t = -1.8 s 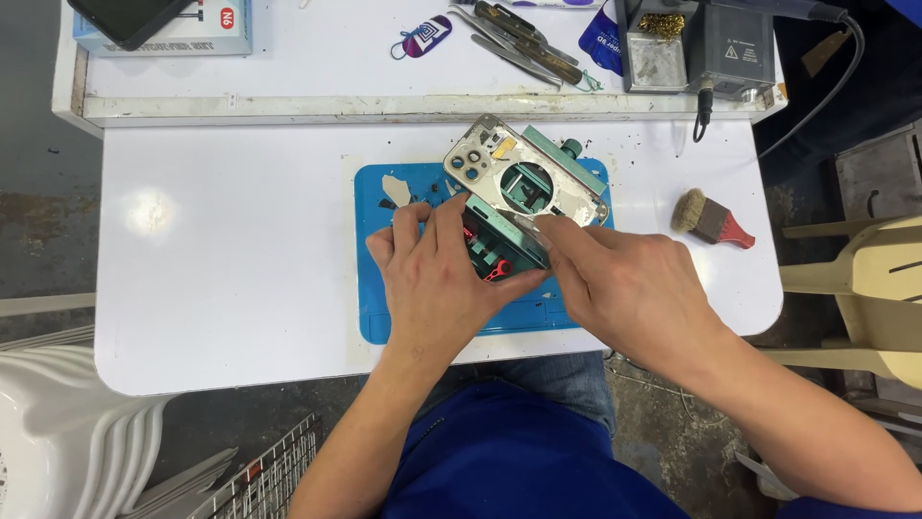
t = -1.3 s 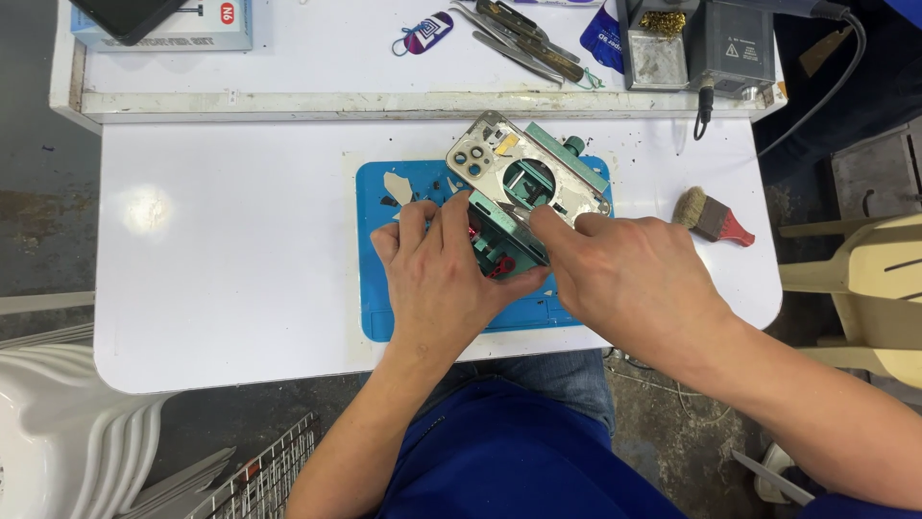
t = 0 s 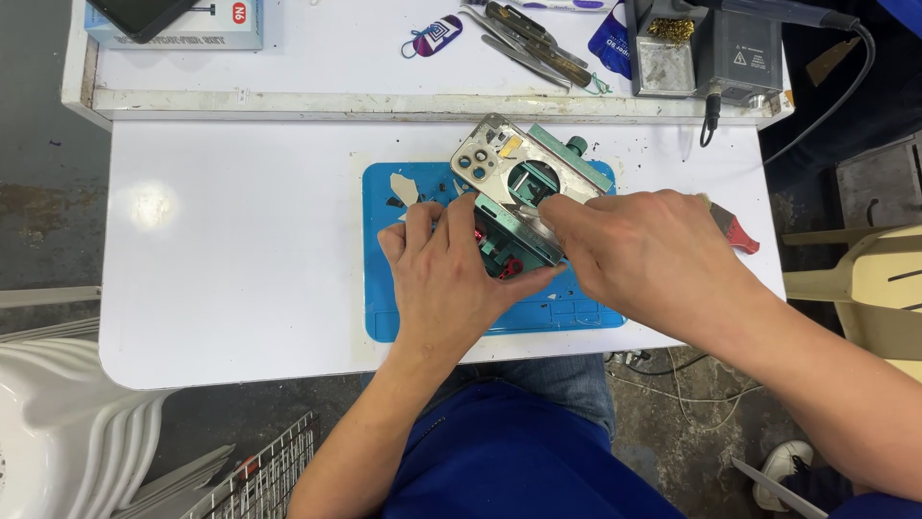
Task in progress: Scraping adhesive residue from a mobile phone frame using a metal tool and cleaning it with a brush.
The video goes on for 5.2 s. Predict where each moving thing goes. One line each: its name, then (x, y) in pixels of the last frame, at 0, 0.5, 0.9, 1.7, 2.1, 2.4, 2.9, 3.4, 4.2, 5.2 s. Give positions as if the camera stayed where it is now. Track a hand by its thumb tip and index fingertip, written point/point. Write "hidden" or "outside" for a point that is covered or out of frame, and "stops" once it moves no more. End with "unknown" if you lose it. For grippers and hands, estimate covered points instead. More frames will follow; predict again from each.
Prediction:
left hand: (565, 267)/(472, 204) (557, 261)/(473, 202) (565, 261)/(471, 200) (564, 267)/(473, 205) (558, 250)/(473, 208) (561, 264)/(471, 201) (559, 264)/(473, 201) (564, 260)/(476, 207) (563, 260)/(474, 225) (563, 260)/(472, 200)
right hand: (589, 219)/(590, 242) (589, 258)/(545, 219) (566, 235)/(559, 222) (584, 215)/(573, 224) (581, 258)/(541, 222) (598, 243)/(557, 214) (581, 248)/(561, 237) (583, 266)/(552, 230) (584, 268)/(555, 229) (565, 235)/(551, 218)

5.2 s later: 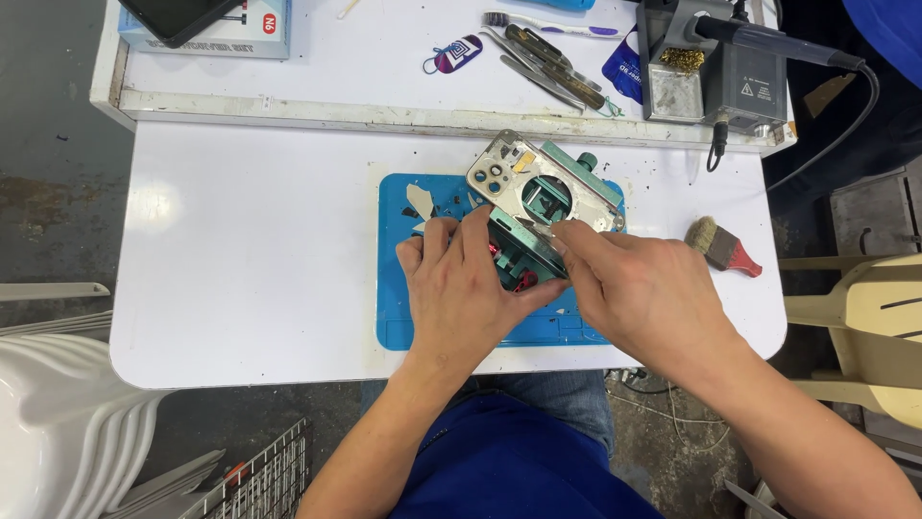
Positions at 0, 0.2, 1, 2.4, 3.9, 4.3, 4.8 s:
red-handled brush: (722, 247) (722, 247) (722, 247) (722, 247) (537, 174) (533, 184) (534, 86)
metal scraper knife: (540, 229) (537, 227) (541, 227) (551, 231) (566, 119) (549, 130) (556, 41)
right hand: (575, 252)/(562, 235) (588, 252)/(572, 252) (575, 248)/(558, 230) (573, 243)/(568, 234) (532, 170)/(558, 179) (523, 180)/(534, 185) (533, 74)/(579, 94)

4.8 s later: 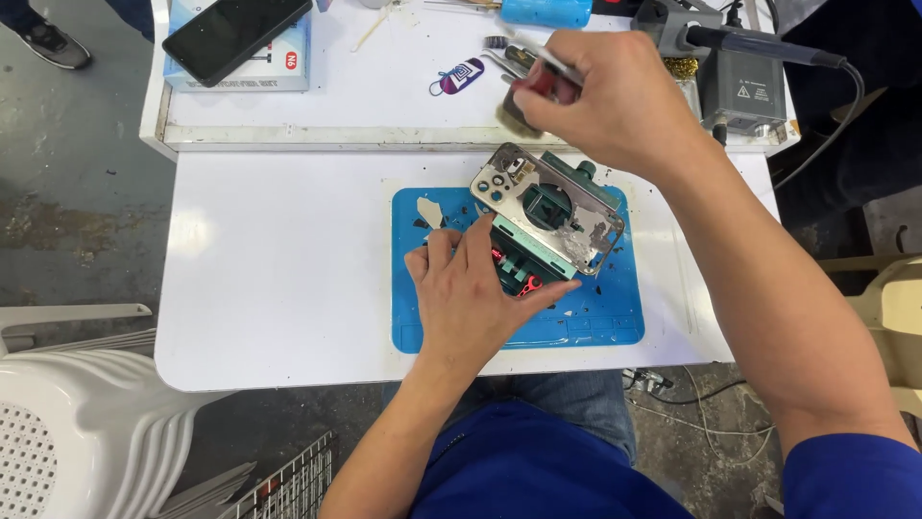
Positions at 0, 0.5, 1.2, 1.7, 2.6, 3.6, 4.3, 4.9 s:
red-handled brush: (527, 101) (553, 172) (590, 226) (600, 219) (517, 202) (592, 221) (627, 298) (622, 316)
metal scraper knife: (545, 59) (590, 161) (626, 203) (636, 191) (541, 221) (616, 232) (638, 292) (615, 306)
left hand: (580, 286)/(488, 221) (578, 289)/(487, 218) (579, 289)/(487, 218) (579, 291)/(488, 220) (574, 291)/(483, 226) (574, 292)/(484, 223) (577, 291)/(488, 218) (453, 240)/(426, 203)
right hand: (526, 90)/(569, 105) (566, 190)/(558, 173) (608, 220)/(623, 224) (606, 209)/(663, 234) (565, 217)/(537, 198) (648, 229)/(609, 206) (659, 300)/(641, 293) (661, 309)/(652, 301)

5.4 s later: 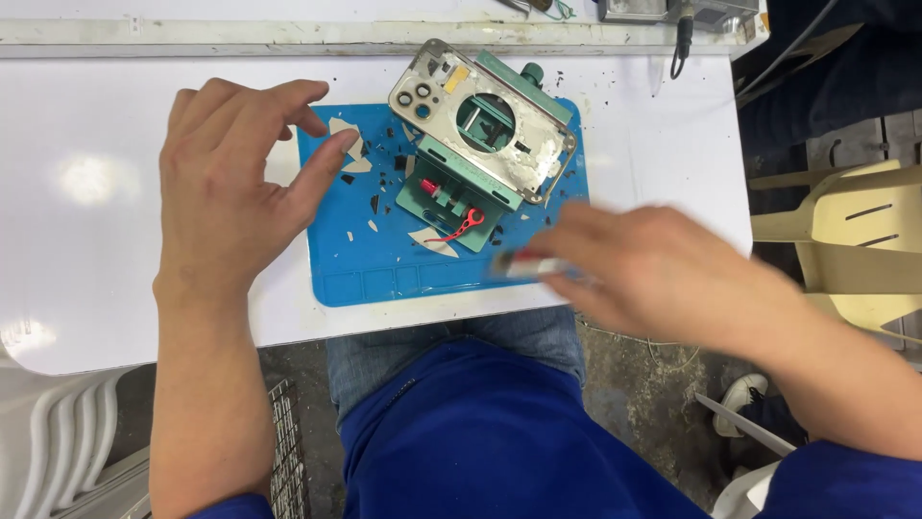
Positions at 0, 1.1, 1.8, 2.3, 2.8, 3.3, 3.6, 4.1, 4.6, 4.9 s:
red-handled brush: (519, 262) (455, 314) (434, 282) (583, 356) (454, 341) (381, 332) (465, 314) (571, 325) (675, 221) (669, 129)
metal scraper knife: (545, 267) (470, 356) (471, 302) (653, 359) hidden hidden hidden (585, 308) (753, 228) (731, 131)
left hand: (350, 125)/(323, 100) (335, 137)/(311, 113) (115, 191)/(195, 184) (372, 346)/(365, 327) (384, 428)/(372, 431) (376, 410)/(367, 412) (355, 345)/(369, 347) (417, 342)/(428, 348) (415, 393)/(415, 396) (460, 419)/(469, 381)
right hand: (544, 285)/(509, 263) (481, 354)/(464, 316) (479, 280)/(446, 266) (605, 365)/(593, 343) (429, 341)/(431, 339) (392, 313)/(379, 301) (464, 311)/(457, 298) (573, 319)/(568, 318) (712, 229)/(708, 232) (709, 131)/(699, 157)

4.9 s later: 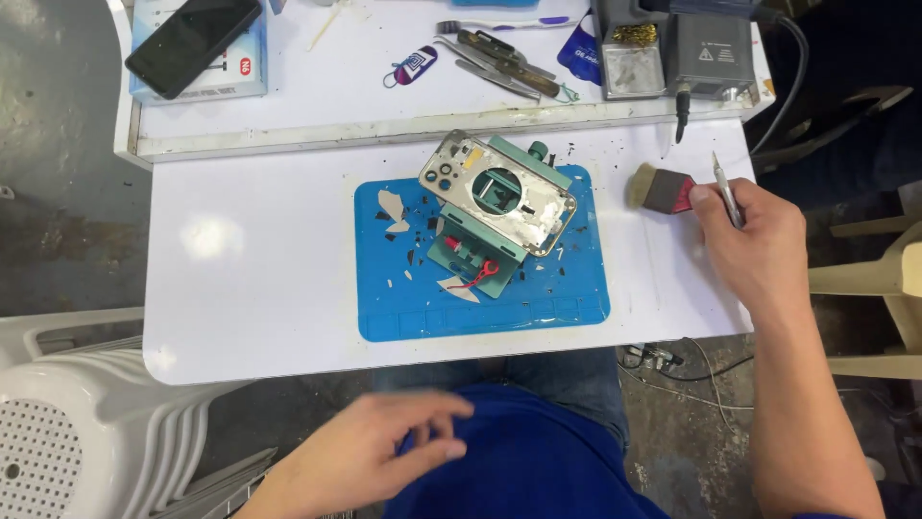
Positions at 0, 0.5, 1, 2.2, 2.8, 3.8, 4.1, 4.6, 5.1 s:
red-handled brush: (668, 192) (656, 176) stops
metal scraper knife: (726, 192) (569, 212) (509, 189) (487, 209) (478, 216) (483, 211) (484, 213) (477, 209) (497, 206)
left hand: (461, 449)/(475, 417) (540, 263)/(431, 206) (530, 254)/(435, 201) (523, 258)/(437, 206) (498, 238)/(440, 207) (522, 247)/(436, 203) (521, 247)/(436, 203) (519, 245)/(434, 204) (519, 255)/(435, 210)
right hand: (704, 193)/(701, 216) (567, 220)/(564, 204) (522, 193)/(515, 189) (515, 222)/(512, 220) (539, 257)/(497, 219) (524, 230)/(509, 224) (521, 241)/(497, 216) (531, 240)/(496, 213) (518, 224)/(509, 205)

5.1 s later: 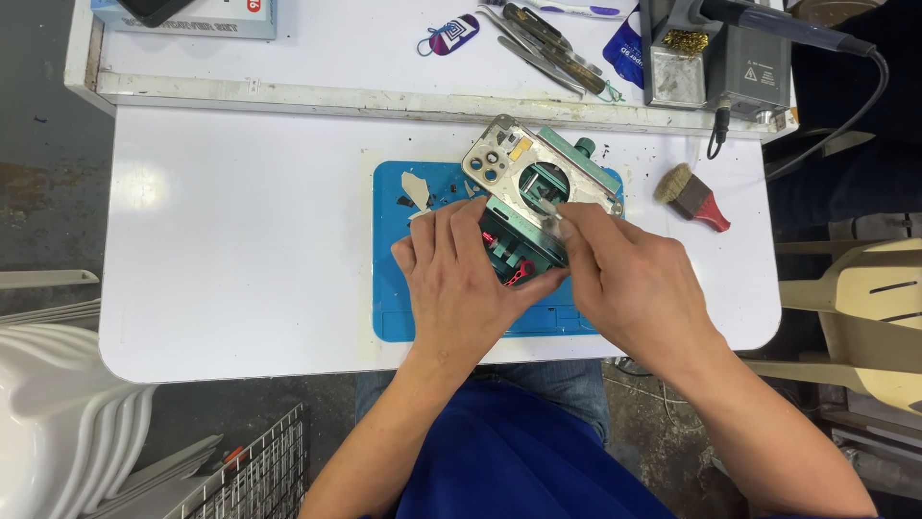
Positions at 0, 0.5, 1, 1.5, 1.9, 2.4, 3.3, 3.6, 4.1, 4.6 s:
metal scraper knife: (550, 212) (529, 208) (522, 210) (523, 211) (522, 208) (532, 202) (530, 209) (527, 205) (513, 205) (525, 209)
left hand: (573, 268)/(482, 209) (569, 263)/(483, 203) (566, 261)/(483, 202) (565, 264)/(479, 204) (564, 263)/(481, 206) (571, 263)/(481, 203) (569, 263)/(479, 206) (570, 266)/(481, 203) (569, 267)/(481, 203) (559, 256)/(481, 204)
right hand: (573, 234)/(564, 213) (564, 236)/(549, 212) (583, 247)/(544, 211) (583, 246)/(549, 214) (588, 231)/(546, 214) (570, 208)/(551, 210) (577, 218)/(561, 211) (572, 212)/(570, 219) (587, 251)/(542, 208) (570, 231)/(553, 221)

